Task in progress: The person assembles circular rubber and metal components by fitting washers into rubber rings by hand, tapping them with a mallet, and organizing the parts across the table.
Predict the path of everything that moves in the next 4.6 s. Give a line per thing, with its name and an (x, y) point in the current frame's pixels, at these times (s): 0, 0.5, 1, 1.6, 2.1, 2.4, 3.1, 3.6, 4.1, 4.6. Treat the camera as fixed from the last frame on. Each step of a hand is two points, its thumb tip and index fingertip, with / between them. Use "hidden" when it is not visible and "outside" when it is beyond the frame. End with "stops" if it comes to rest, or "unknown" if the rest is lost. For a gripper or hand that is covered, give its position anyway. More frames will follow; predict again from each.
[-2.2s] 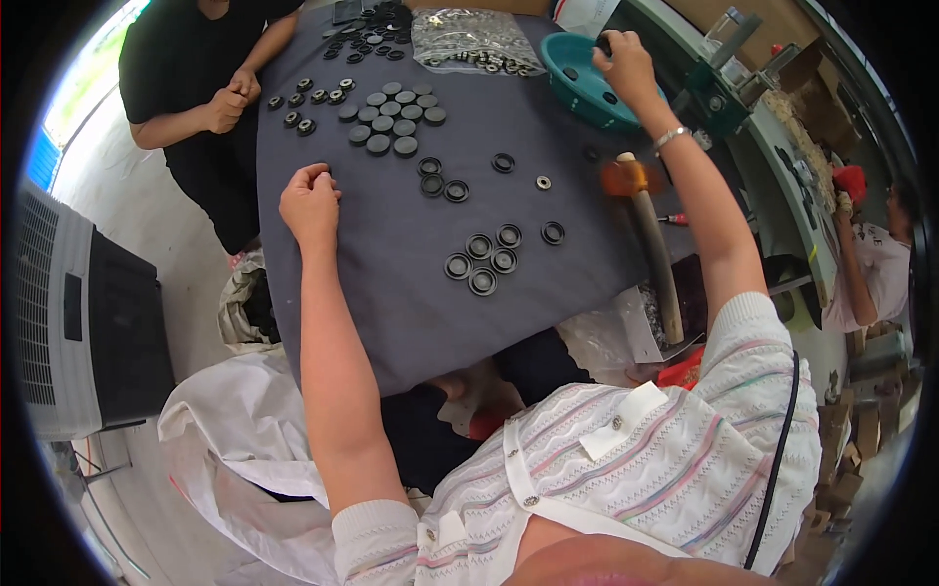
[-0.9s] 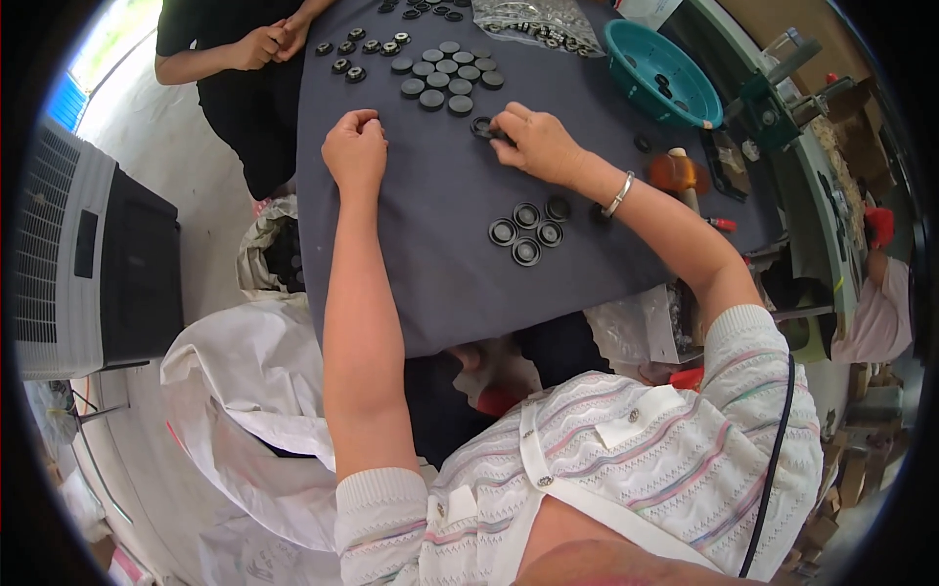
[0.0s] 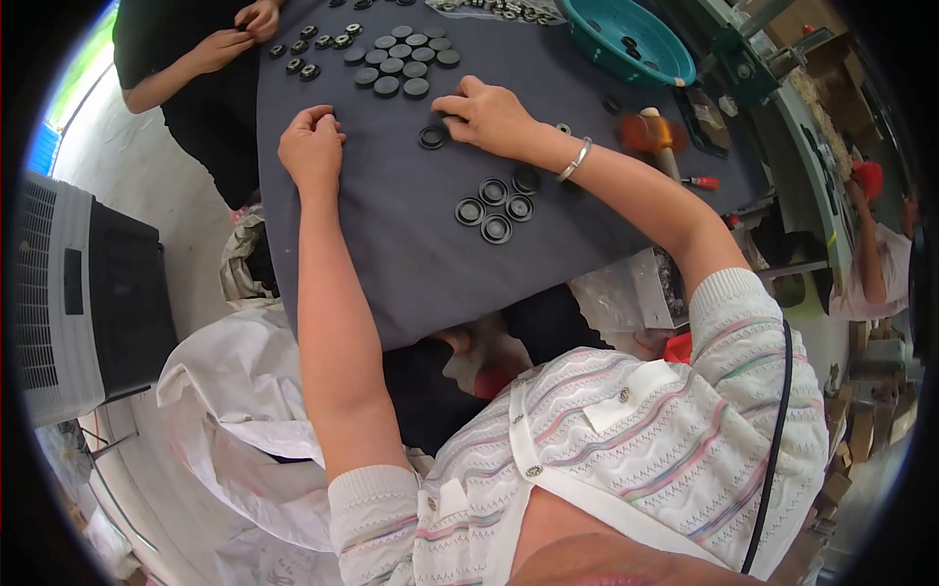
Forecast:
bunch of black rubber rings: (508, 204) (508, 204) (508, 204) (500, 201) (611, 31) hidden hidden hidden hidden hidden
right hand: (449, 121)/(435, 110) (618, 14)/(626, 9) (498, 234)/(496, 169) (488, 205)/(489, 196) (602, 5)/outside (429, 159)/(415, 128) (452, 218)/(461, 209) (482, 199)/(489, 193) (563, 193)/(565, 175) (565, 191)/(565, 176)

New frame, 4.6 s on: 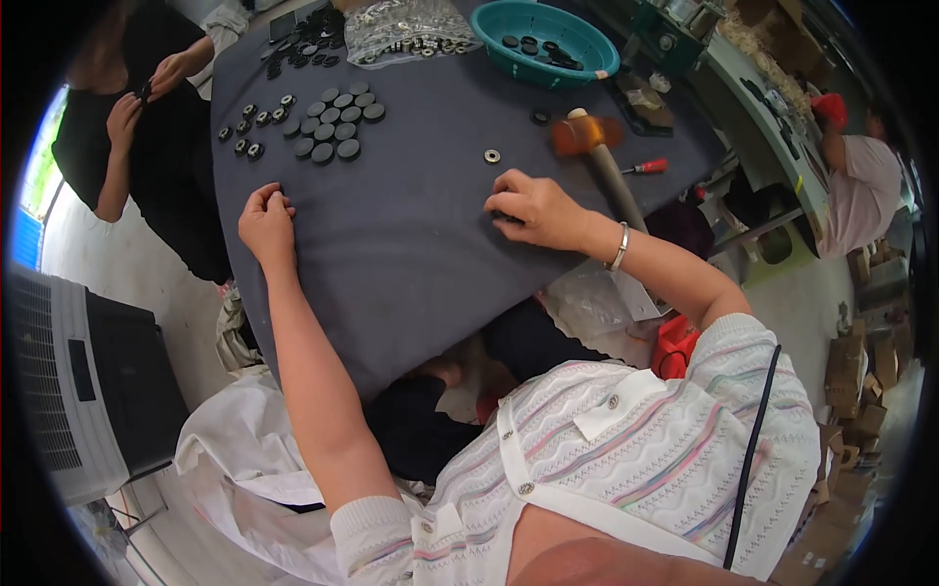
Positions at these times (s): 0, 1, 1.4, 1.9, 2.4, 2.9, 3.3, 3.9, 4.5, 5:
small black rubber ring: (540, 116) (531, 110) (539, 30) hidden hidden hidden hidden hidden hidden hidden
dark gray round cap: (374, 111) (374, 111) (374, 111) (374, 111) (374, 111) (374, 111) (382, 116) (352, 112) (345, 115) (381, 133)
right hand: (503, 215)/(498, 201) (535, 127)/(535, 114) (535, 37)/(540, 19) (398, 105)/(394, 84) (613, 185)/(629, 186) (391, 118)/(383, 97) (383, 123)/(376, 106) (366, 111)/(354, 86) (360, 117)/(348, 84) (389, 141)/(372, 114)

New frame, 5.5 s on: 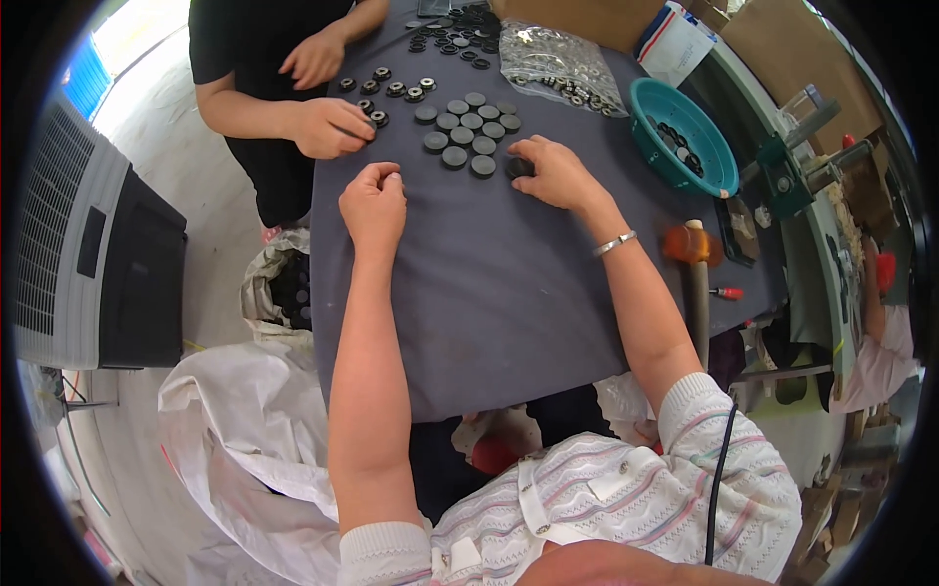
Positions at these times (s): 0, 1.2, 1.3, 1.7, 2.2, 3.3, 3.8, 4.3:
dark gray round cap: (518, 168) (495, 216) (495, 216) (495, 216) (495, 216) (495, 216) hidden hidden
cluster of dark gray round caps: (468, 129) (462, 150) (463, 152) (467, 156) (481, 162) (466, 154) stops
left hand: (393, 173)/(398, 169) (391, 171)/(394, 165) (391, 171)/(394, 165) (390, 170)/(393, 165) (380, 167)/(387, 163) (236, 194)/(272, 160) (271, 201)/(283, 189) (251, 222)/(255, 215)
right hand: (518, 180)/(514, 151) (423, 167)/(411, 132) (424, 176)/(412, 141) (461, 132)/(465, 105) (455, 157)/(450, 123) (453, 106)/(422, 67) (553, 224)/(547, 197) (551, 228)/(548, 206)

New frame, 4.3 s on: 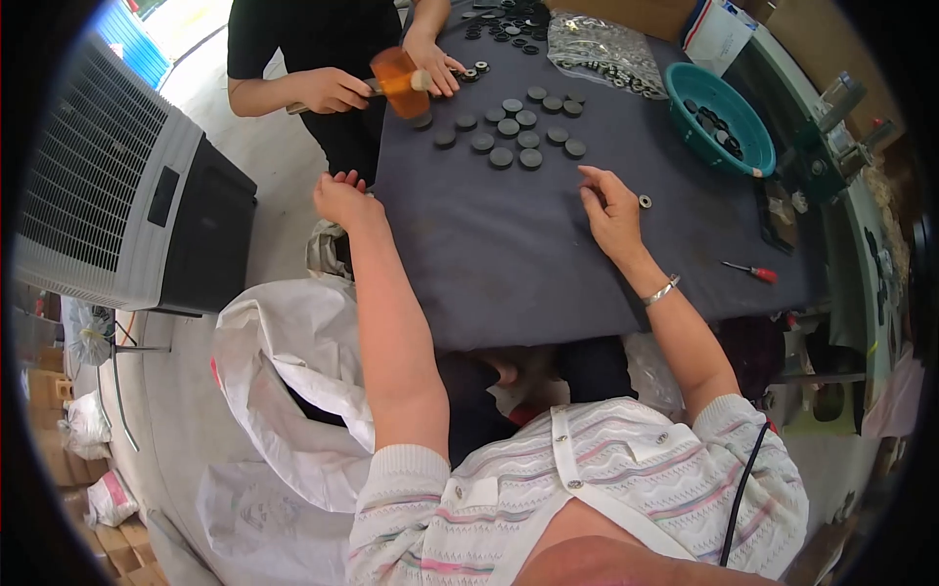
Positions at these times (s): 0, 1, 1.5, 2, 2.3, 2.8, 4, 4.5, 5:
left hand: (324, 175)/(327, 171) (347, 159)/(347, 153) (389, 146)/(392, 139) (408, 119)/(399, 106) (393, 115)/(390, 104) (352, 100)/(353, 105) (367, 159)/(365, 162) (385, 55)/(397, 27) (382, 82)/(376, 73)

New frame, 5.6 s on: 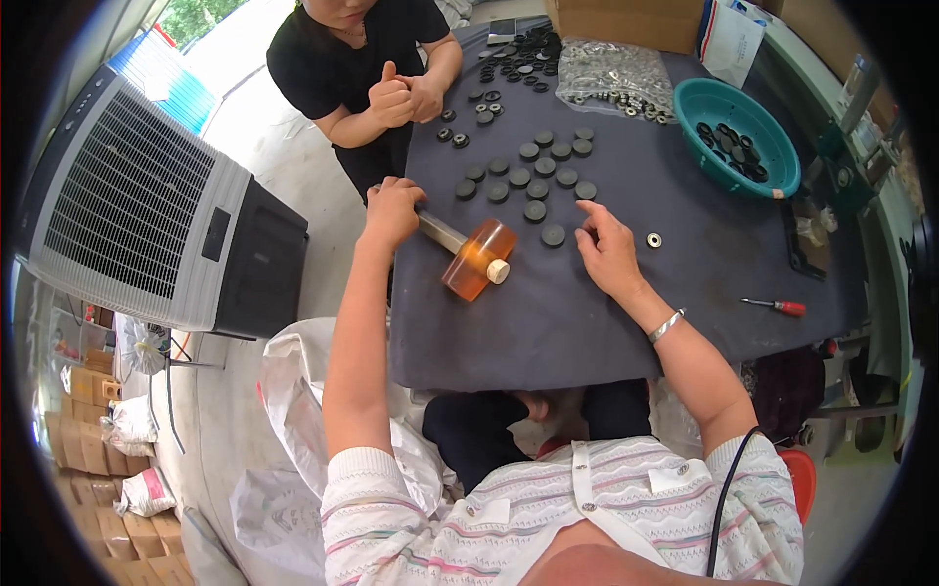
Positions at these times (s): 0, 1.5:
orange-headed mallet: (455, 243) (500, 328)
left hand: (407, 210)/(423, 201) (497, 325)/(474, 304)

